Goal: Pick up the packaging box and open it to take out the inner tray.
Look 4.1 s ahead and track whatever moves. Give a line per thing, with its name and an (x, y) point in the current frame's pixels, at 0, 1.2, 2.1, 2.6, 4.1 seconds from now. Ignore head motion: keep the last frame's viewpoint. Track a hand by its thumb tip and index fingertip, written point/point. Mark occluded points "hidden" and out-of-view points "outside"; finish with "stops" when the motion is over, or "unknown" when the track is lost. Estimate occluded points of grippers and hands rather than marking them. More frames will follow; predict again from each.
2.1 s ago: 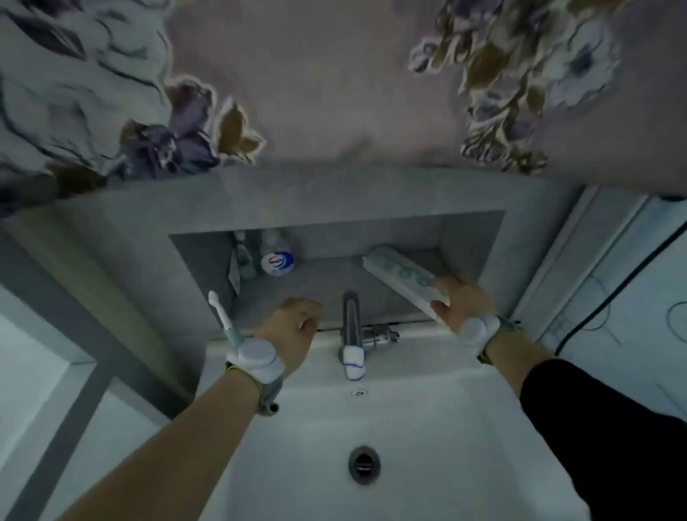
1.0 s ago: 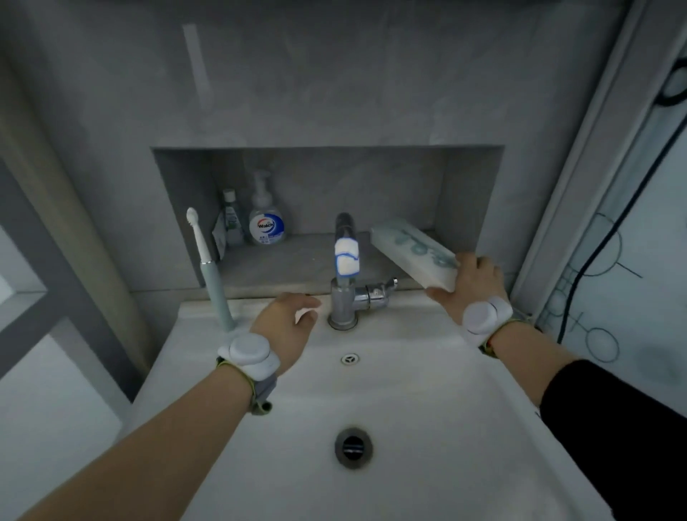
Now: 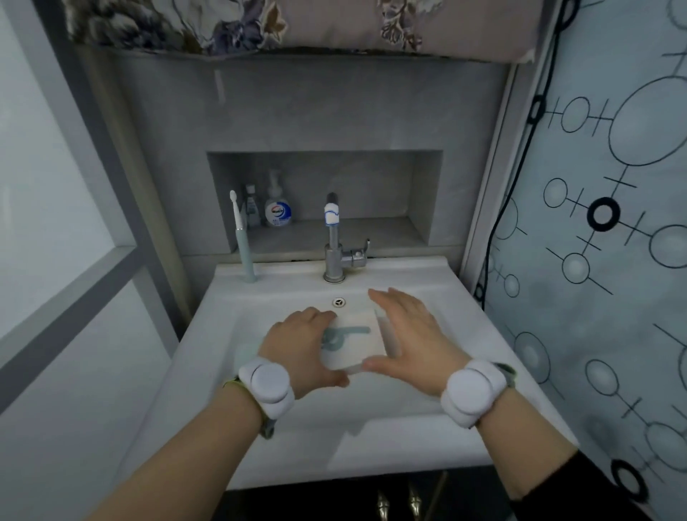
white and teal packaging box: (333, 342) (304, 348) (313, 346) (324, 342) (231, 389)
left hand: (351, 379)/(337, 315) (327, 377)/(307, 315) (328, 380)/(317, 327) (332, 378)/(327, 313) (242, 439)/(243, 356)
right hand: (361, 357)/(367, 289) (327, 341)/(327, 314) (364, 338)/(359, 334) (375, 349)/(368, 348) (433, 306)/(431, 310)

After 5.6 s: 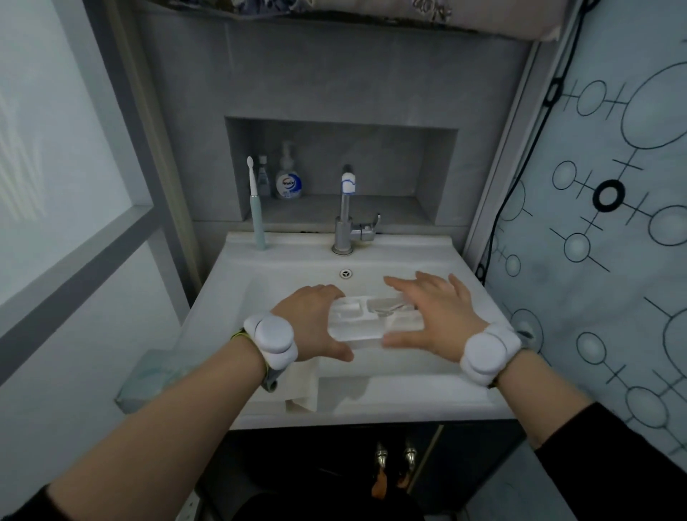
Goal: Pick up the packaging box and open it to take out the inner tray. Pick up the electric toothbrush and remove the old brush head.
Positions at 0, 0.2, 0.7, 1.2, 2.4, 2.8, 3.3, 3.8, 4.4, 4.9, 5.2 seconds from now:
white plastic inner tray: (370, 320) (373, 326) (466, 306) (486, 313) (503, 330) stops
pale green electric toothbrush handle: (258, 222) (258, 222) (258, 222) (258, 222) (260, 216) (272, 213) (288, 255) (332, 286) (332, 325) (354, 303) (368, 308)
white toothbrush head: (252, 175) (252, 175) (252, 175) (252, 175) (256, 178) (284, 164) (329, 195) (390, 237) (403, 248) (406, 243) (462, 222)
left hand: (356, 354)/(347, 302) (368, 364)/(361, 303) (371, 322)/(363, 295) (367, 319)/(361, 299) (271, 218)/(260, 222) (278, 224)/(277, 224) (302, 260)/(291, 268) (339, 295)/(317, 292) (362, 316)/(362, 330) (371, 307)/(354, 321) (384, 313)/(370, 326)
right hand: (381, 339)/(386, 278) (391, 361)/(383, 293) (458, 328)/(499, 313) (465, 329)/(519, 310) (303, 241)/(303, 227) (299, 222)/(300, 209) (311, 212)/(314, 224) (364, 233)/(370, 262) (371, 245)/(389, 267) (378, 254)/(389, 267) (433, 234)/(434, 237)

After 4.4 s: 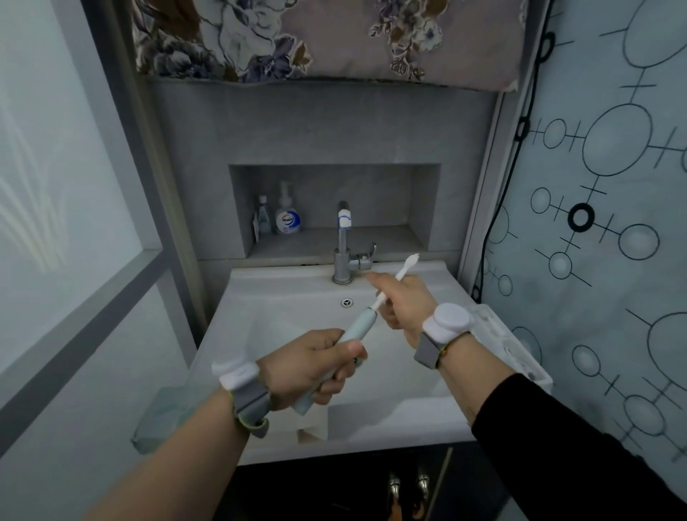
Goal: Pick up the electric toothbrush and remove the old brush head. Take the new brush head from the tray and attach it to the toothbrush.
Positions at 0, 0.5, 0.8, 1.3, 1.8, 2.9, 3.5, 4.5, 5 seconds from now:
pale green electric toothbrush handle: (338, 352) (361, 326) (377, 329) (416, 341) (427, 345) (423, 339) (364, 314) (305, 329) (315, 321)
white toothbrush head: (398, 277) (401, 272) (450, 250) (499, 324) (496, 336) (492, 340) hidden hidden hidden
white toothbrush head: hidden hidden hidden hidden hidden hidden (401, 314) (339, 349) (354, 343)
small clear brush cap: hidden hidden hidden hidden hidden hidden (394, 298) (331, 330) (341, 323)
left hand: (365, 342)/(366, 355) (373, 333)/(358, 348) (386, 339)/(373, 352) (420, 341)/(425, 337) (429, 353)/(432, 348) (426, 350)/(430, 345) (378, 316)/(375, 313) (336, 323)/(337, 329) (344, 315)/(345, 321)
right hand: (370, 275)/(387, 295) (376, 283)/(388, 295) (425, 261)/(426, 265) (492, 334)/(511, 340) (482, 342)/(505, 345) (499, 300)/(498, 305) (404, 326)/(401, 318) (337, 351)/(338, 363) (351, 341)/(347, 351)

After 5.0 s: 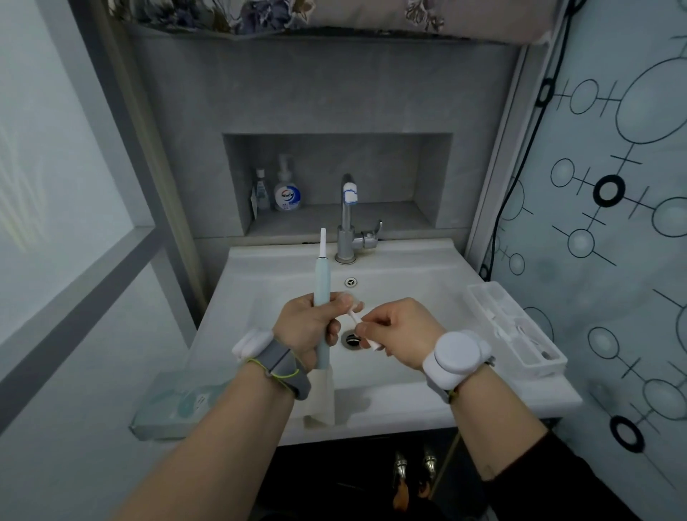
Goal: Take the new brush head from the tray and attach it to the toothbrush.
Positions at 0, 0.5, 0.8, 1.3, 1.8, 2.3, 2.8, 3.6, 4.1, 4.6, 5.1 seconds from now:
pale green electric toothbrush handle: (322, 304) (315, 279) (345, 303) (347, 308) (354, 304) (361, 299) (358, 293) (351, 290) (335, 286) (303, 289) (311, 291)
white toothbrush head: (362, 327) (404, 286) (432, 238) (422, 247) (406, 256) (412, 263) (402, 239) (401, 244) (374, 234) (297, 211) (310, 214)
small clear brush cap: (348, 305) hidden hidden hidden hidden hidden hidden hidden hidden (338, 287) (349, 290)
left hand: (351, 297)/(352, 302) (339, 290)/(328, 295) (354, 313)/(348, 318) (358, 319)/(351, 322) (364, 318)/(361, 320) (357, 304)/(349, 299) (376, 319)/(372, 316) (350, 295)/(341, 297) (334, 296)/(328, 298) (341, 283)/(335, 286) (333, 268)/(339, 287)
right hand: (359, 325)/(354, 334) (396, 294)/(392, 296) (416, 244)/(416, 238) (408, 256)/(405, 249) (391, 267)/(387, 260) (390, 262)/(392, 274) (388, 251)/(374, 251) (381, 252)/(371, 262) (338, 266)/(340, 279) (339, 303)/(338, 273) (340, 299)/(351, 284)

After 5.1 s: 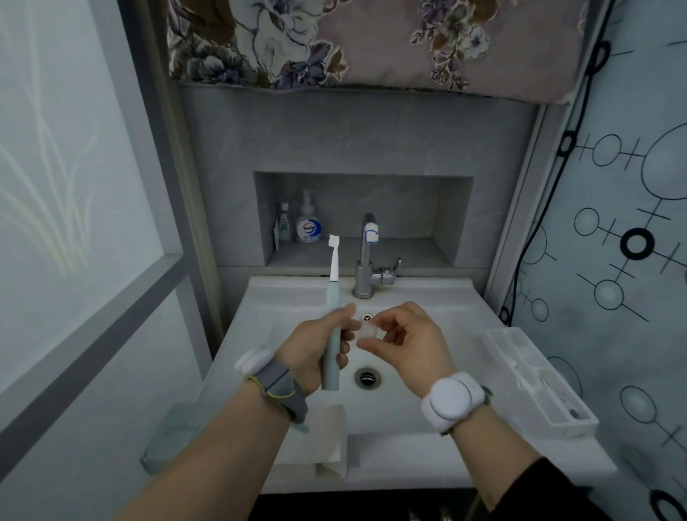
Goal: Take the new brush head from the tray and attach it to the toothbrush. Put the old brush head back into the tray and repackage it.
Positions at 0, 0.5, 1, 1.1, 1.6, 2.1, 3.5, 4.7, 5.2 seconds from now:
pale green electric toothbrush handle: (332, 333) (290, 292) (280, 264) (282, 265) (290, 271) stops
white toothbrush head: hidden hidden hidden hidden hidden hidden hidden (530, 374) (505, 316)
white toothbrush head: (335, 257) (269, 229) (273, 220) (275, 224) (287, 229) stops
small clear brush cap: (368, 332) (362, 309) (345, 295) (344, 294) (343, 300) (340, 300) hidden (560, 362) (555, 335)
left hand: (354, 309)/(359, 328) (304, 298)/(296, 286) (290, 276)/(281, 268) (293, 279)/(285, 270) (298, 283)/(291, 276) (297, 293)/(289, 279) (462, 351)/(463, 356) (523, 379)/(527, 374) (500, 318)/(496, 307)
right hand: (359, 341)/(371, 326) (355, 313)/(362, 310) (341, 296)/(346, 295) (340, 295)/(345, 294) (337, 304)/(343, 302) (334, 304)/(340, 301) (495, 375)/(511, 370) (557, 365)/(564, 360) (550, 341)/(555, 319)

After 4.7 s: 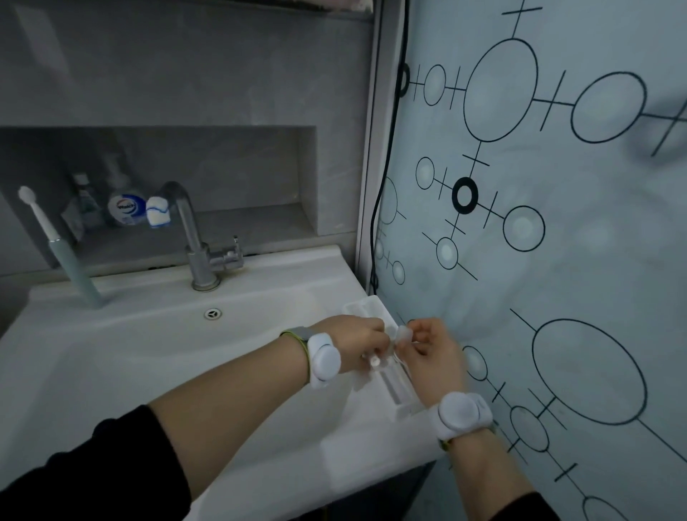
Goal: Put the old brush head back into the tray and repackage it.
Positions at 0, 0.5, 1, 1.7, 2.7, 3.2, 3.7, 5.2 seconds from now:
white toothbrush head: (378, 352) (327, 304) (260, 367) (216, 385) (268, 367) (359, 313) (379, 310) hidden
small clear brush cap: (404, 335) (385, 315) (307, 354) (259, 375) (292, 354) (366, 291) hidden hidden
left hand: (370, 360)/(376, 351) (321, 307)/(316, 294) (231, 368)/(239, 370) (200, 395)/(199, 378) (255, 387)/(223, 328) (290, 383)/(261, 319) (292, 375)/(292, 351) outside/(91, 443)
right hand: (401, 338)/(406, 332) (382, 320)/(382, 297) (311, 351)/(299, 356) (275, 365)/(268, 359) (282, 363)/(280, 367) (351, 317)/(357, 301) (382, 309)/(383, 303) (213, 428)/(205, 416)

